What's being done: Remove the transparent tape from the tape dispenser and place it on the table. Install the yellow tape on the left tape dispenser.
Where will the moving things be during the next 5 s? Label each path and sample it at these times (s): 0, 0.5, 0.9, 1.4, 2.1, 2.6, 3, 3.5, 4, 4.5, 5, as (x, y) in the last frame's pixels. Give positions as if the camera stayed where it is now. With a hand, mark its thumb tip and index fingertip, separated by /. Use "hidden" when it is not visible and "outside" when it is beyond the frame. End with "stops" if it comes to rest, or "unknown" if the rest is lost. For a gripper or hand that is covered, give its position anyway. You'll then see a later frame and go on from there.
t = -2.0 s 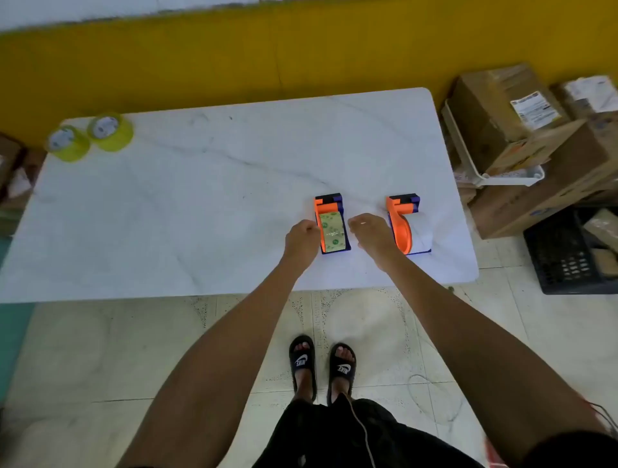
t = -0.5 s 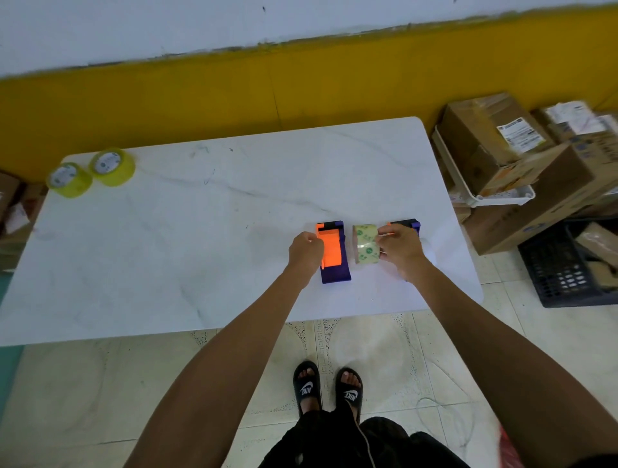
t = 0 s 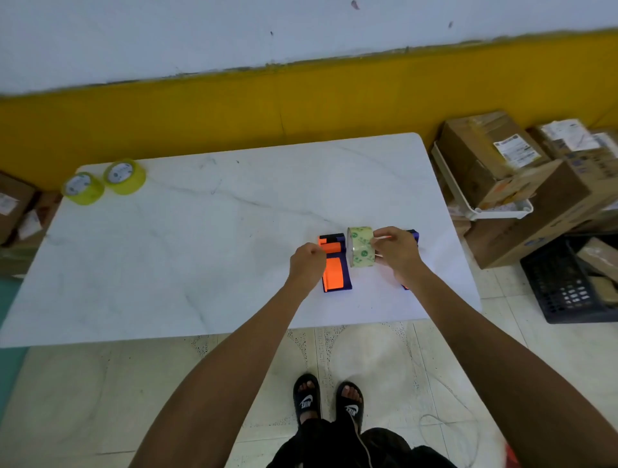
transparent tape roll with green print: (361, 247) (287, 222) (177, 203) (123, 187) (145, 162) (167, 163) (167, 160) (181, 166) stops
yellow tape roll: (125, 177) (125, 177) (125, 177) (125, 177) (125, 177) (125, 177) (125, 177) (125, 177) (124, 174) (122, 167) (160, 144)
left hand: (317, 254)/(326, 254) (271, 223)/(281, 222) (156, 205)/(166, 206) (99, 183)/(109, 179) (128, 156)/(132, 153) (157, 161)/(160, 159) (161, 159)/(163, 160) (179, 176)/(180, 170) (131, 178)/(125, 180) (123, 166)/(118, 176) (149, 135)/(149, 148)
right hand: (372, 245)/(372, 239) (297, 217)/(296, 212) (187, 194)/(185, 189) (124, 176)/(126, 174) (148, 153)/(146, 149) (168, 155)/(169, 153) (178, 163)/(174, 162) (193, 162)/(189, 168) (197, 174)/(192, 178) (193, 170)/(190, 172) (160, 133)/(166, 137)

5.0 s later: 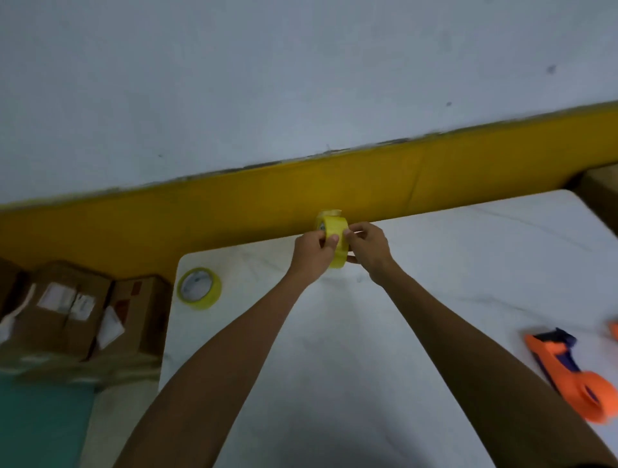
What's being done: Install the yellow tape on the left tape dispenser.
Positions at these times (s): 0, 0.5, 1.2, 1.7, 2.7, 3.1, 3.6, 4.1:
yellow tape roll: (334, 240) (559, 311) outside outside outside outside outside (616, 400)
left hand: (335, 236)/(333, 251) (575, 302)/(558, 317) outside outside outside/(607, 379) outside/(610, 391) outside outside/(617, 401)
right hand: (346, 231)/(346, 233) (595, 307)/(581, 308) outside outside outside outside outside outside

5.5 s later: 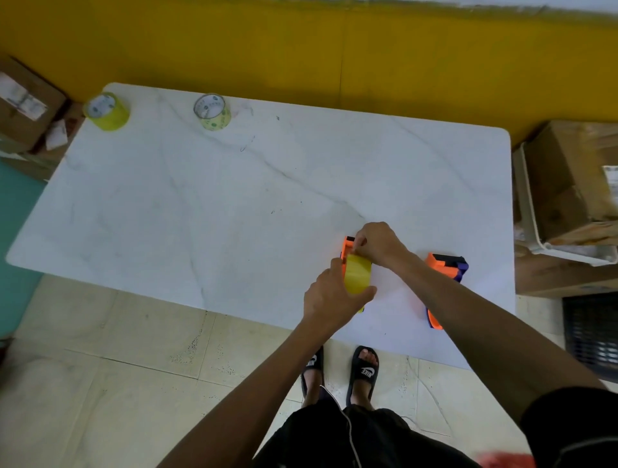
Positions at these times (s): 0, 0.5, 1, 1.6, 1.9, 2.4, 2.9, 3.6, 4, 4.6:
yellow tape roll: (357, 277) (356, 275) (353, 271) (348, 265) (345, 264) (338, 266) (338, 261) (337, 228) (354, 186) (350, 247)
orange and blue tape dispenser: (354, 270) (355, 267) (353, 262) (349, 259) (347, 259) (344, 261) (345, 255) (357, 210) (378, 169) (352, 244)
left hand: (374, 285)/(343, 265) (372, 288)/(339, 266) (366, 284)/(334, 269) (352, 285)/(331, 265) (350, 287)/(328, 262) (337, 294)/(324, 267) (343, 283)/(327, 269) (344, 256)/(331, 233) (368, 207)/(342, 189) (374, 237)/(342, 244)
right hand: (356, 251)/(357, 256) (357, 247)/(361, 247) (374, 229)/(370, 234) (381, 208)/(381, 214) (378, 205)/(379, 211) (381, 197)/(379, 204) (382, 202)/(380, 208) (369, 192)/(359, 189) (386, 158)/(367, 154) (373, 242)/(342, 242)

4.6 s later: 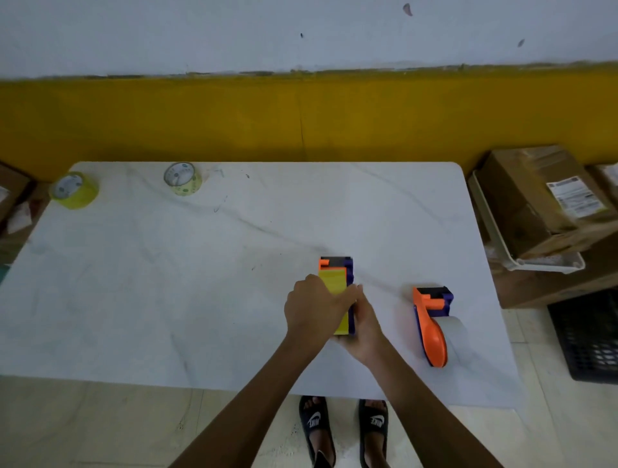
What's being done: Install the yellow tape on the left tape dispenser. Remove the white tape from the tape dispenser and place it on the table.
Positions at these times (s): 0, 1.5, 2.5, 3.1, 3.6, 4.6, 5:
yellow tape roll: (335, 297) (342, 312) stops
white tape roll: (454, 341) (454, 341) (455, 332) (503, 322) (449, 258) outside outside
left hand: (357, 283)/(327, 294) (397, 263)/(389, 259) (444, 317)/(445, 321) (442, 323)/(449, 330) (413, 261)/(419, 266) outside outside
right hand: (356, 286)/(326, 290) (466, 279)/(454, 282) (464, 321)/(466, 323) (519, 314)/(519, 318) (461, 247)/(470, 251) outside/(6, 313) outside/(6, 270)

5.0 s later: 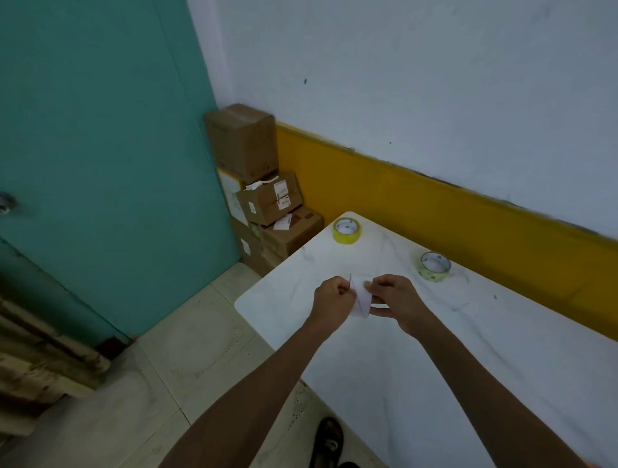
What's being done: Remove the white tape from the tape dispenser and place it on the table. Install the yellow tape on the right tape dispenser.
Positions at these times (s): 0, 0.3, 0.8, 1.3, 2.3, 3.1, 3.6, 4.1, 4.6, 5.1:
yellow tape roll: (347, 230) (347, 230) (347, 230) (347, 230) (347, 230) (358, 225) (433, 237) (507, 375) outside outside
white tape roll: (360, 294) (359, 264) (372, 252) (379, 240) (387, 244) stops
left hand: (349, 288)/(350, 292) (351, 259)/(352, 264) (363, 249)/(365, 251) (373, 239)/(373, 239) (376, 251)/(386, 241) (356, 221)/(353, 225) (431, 229)/(431, 235) (504, 365)/(498, 374) outside outside
right hand: (365, 283)/(366, 288) (364, 254)/(367, 258) (378, 245)/(378, 247) (384, 232)/(384, 236) (394, 259)/(389, 258) (397, 244)/(393, 247) (433, 226)/(429, 239) (520, 367)/(500, 373) outside outside

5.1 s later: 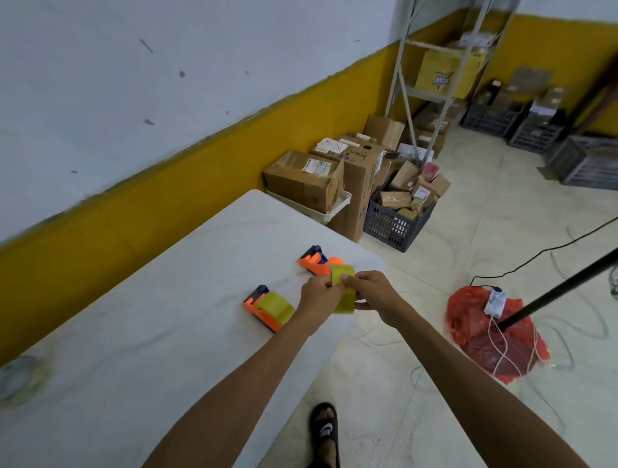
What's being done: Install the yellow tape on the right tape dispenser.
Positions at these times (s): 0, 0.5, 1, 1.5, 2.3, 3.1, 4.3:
yellow tape roll: (343, 289) (349, 227) (343, 212) (351, 218) (348, 237) (344, 244) (338, 261)
left hand: (342, 282)/(345, 291) (348, 220)/(349, 228) (341, 209)/(346, 211) (348, 212)/(353, 218) (340, 262)/(337, 263) (328, 255)/(333, 250) (334, 261)/(338, 268)
right hand: (342, 274)/(344, 288) (347, 217)/(349, 228) (339, 206)/(339, 210) (344, 211)/(348, 217) (344, 229)/(351, 231) (340, 239)/(352, 236) (322, 248)/(329, 254)

